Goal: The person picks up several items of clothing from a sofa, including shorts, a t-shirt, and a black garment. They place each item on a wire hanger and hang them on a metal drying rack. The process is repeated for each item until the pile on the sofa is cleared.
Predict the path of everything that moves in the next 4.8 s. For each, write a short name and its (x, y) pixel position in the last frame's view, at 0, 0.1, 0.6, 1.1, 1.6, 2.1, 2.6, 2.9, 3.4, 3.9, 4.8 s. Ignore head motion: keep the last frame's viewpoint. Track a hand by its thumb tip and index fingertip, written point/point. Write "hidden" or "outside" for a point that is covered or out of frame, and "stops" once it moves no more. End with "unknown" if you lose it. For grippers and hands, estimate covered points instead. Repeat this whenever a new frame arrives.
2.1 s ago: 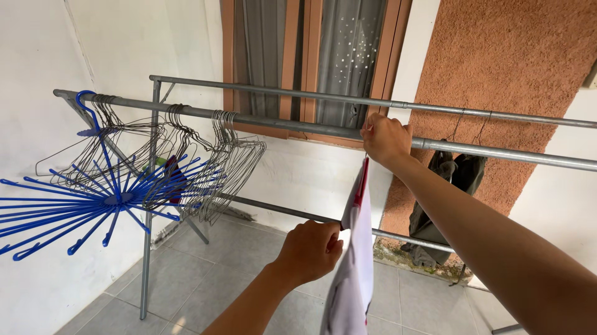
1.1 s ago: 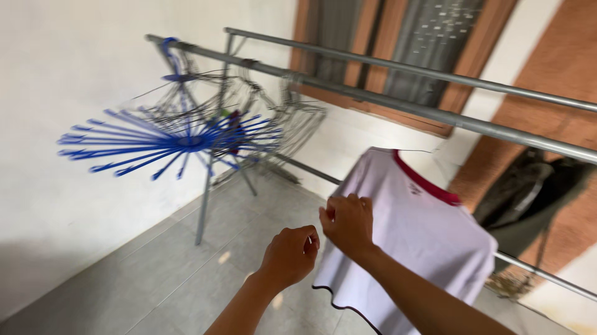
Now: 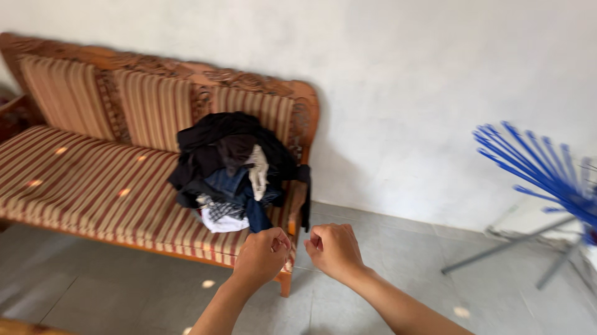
black long-sleeved shirt: (222, 130) (222, 130) (222, 130) (222, 139) (230, 118) (263, 96) (305, 163) (348, 211) (499, 323) outside outside
left hand: (284, 247)/(286, 249) (272, 234)/(275, 235) (228, 180)/(233, 181) (223, 178)/(228, 179) (230, 168)/(233, 167) (263, 146)/(252, 132) (243, 130)/(252, 137) (282, 130)/(291, 137) (472, 316)/(472, 284) outside outside
right hand: (307, 241)/(316, 248) (297, 225)/(304, 229) (251, 158)/(253, 153) (241, 154)/(227, 143) (242, 98)/(248, 90) (289, 49)/(286, 59) (394, 118)/(400, 126) (477, 170)/(474, 183) outside outside outside

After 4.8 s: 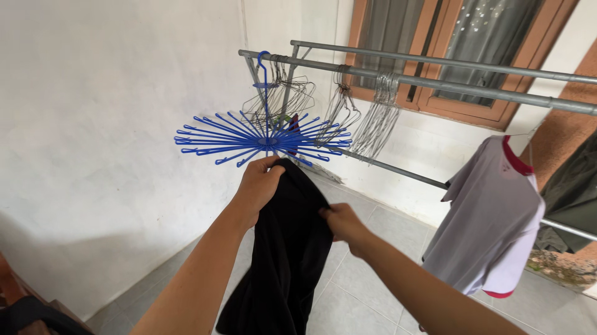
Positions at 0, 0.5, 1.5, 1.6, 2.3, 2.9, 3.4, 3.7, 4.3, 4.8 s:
black long-sleeved shirt: (285, 247) (296, 245) (304, 215) (306, 214) (358, 237) (395, 298) (373, 300) (366, 287) (392, 266) (398, 257)
left hand: (283, 171)/(291, 170) (282, 207)/(278, 204) (301, 140)/(306, 144) (310, 151)/(310, 148) (363, 165)/(368, 170) (425, 230)/(421, 233) (400, 234)/(404, 235) (397, 229)/(393, 228) (408, 199)/(407, 200) (399, 197)/(399, 199)
right hand: (320, 209)/(315, 215) (299, 185)/(301, 181) (340, 178)/(343, 176) (344, 169)/(343, 171) (387, 196)/(402, 193) (456, 261)/(465, 263) (407, 267)/(434, 260) (419, 252)/(444, 247) (449, 238)/(456, 231) (439, 219)/(443, 205)

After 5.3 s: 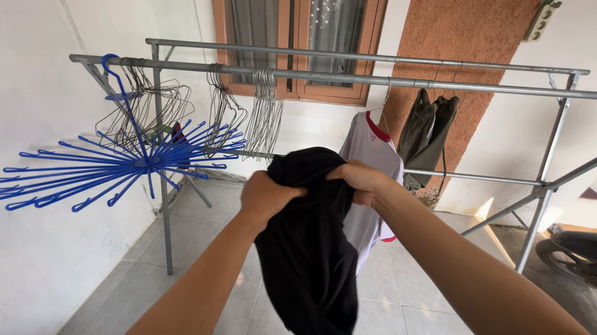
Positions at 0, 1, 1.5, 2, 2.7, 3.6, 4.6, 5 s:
black long-sleeved shirt: (308, 242) (261, 215) (281, 231) (275, 231) (260, 233) (263, 244) (223, 253) (238, 228)
left hand: (307, 193)/(286, 188) (261, 160)/(259, 159) (272, 179)/(261, 177) (266, 168)/(271, 169) (252, 170)/(260, 174) (252, 191)/(273, 194) (210, 199)/(227, 212) (206, 150)/(233, 154)
right hand: (323, 176)/(315, 175) (282, 164)/(279, 160) (296, 176)/(304, 169) (299, 181)/(303, 165) (286, 179)/(284, 173) (286, 187)/(279, 178) (362, 146)/(367, 135) (259, 214)/(264, 226)

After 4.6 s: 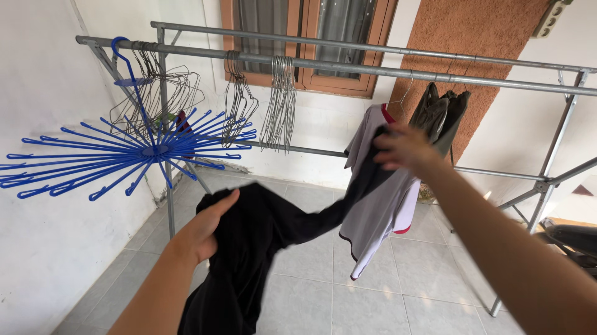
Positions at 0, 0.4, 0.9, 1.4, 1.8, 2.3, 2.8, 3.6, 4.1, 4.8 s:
black long-sleeved shirt: (247, 247) (266, 222) (246, 227) (274, 220) (291, 212) (241, 223) (268, 231) (267, 229) (267, 220) (268, 231)
left hand: (236, 191)/(250, 205) (238, 141)/(264, 146) (199, 197)/(204, 199) (227, 217)/(213, 211) (257, 173)/(261, 173) (231, 117)/(239, 121) (256, 185)/(245, 163) (254, 161)/(263, 160) (251, 168)/(252, 164) (247, 170)/(251, 171)
right hand: (388, 140)/(392, 129) (288, 208)/(286, 220) (318, 139)/(315, 142) (284, 124)/(282, 135) (306, 121)/(310, 129) (261, 208)/(263, 204) (248, 142)/(251, 158) (287, 185)/(292, 167) (273, 172)/(275, 165) (276, 180)/(280, 165)

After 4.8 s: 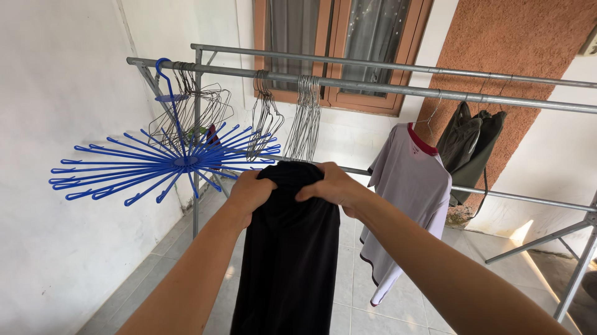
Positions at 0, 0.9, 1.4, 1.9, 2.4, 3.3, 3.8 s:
black long-sleeved shirt: (289, 247) (282, 251) (291, 246) (297, 247) (295, 240) (267, 234) (233, 243)
left hand: (273, 186)/(277, 186) (288, 194)/(287, 191) (281, 194)/(277, 191) (297, 201)/(286, 195) (289, 187)/(299, 179) (273, 188)/(279, 184) (193, 198)/(192, 203)
right hand: (300, 197)/(305, 182) (303, 203)/(312, 183) (301, 196)/(303, 189) (313, 195)/(311, 189) (316, 189)/(303, 182) (313, 176)/(309, 182) (423, 159)/(444, 153)

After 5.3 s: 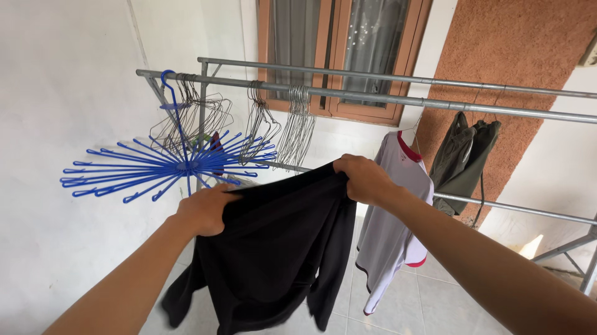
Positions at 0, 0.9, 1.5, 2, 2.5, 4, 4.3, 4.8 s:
black long-sleeved shirt: (275, 247) (263, 207) (250, 180) (259, 191) (296, 234) (287, 274) (285, 283) (308, 301)
wire hanger: hidden hidden (307, 137) (339, 136) (336, 150) (334, 209) (306, 212) (314, 215)
left hand: (215, 215)/(234, 197) (256, 158)/(264, 154) (248, 143)/(256, 144) (261, 149)/(268, 149) (290, 180)/(294, 172) (230, 226)/(254, 208) (226, 257)/(228, 251) (265, 230)/(265, 211)
right hand: (356, 185)/(338, 177) (329, 153)/(326, 151) (312, 108)/(312, 110) (344, 108)/(344, 114) (345, 115)/(348, 121) (338, 192)/(343, 189) (311, 186)/(310, 177) (311, 186)/(309, 182)

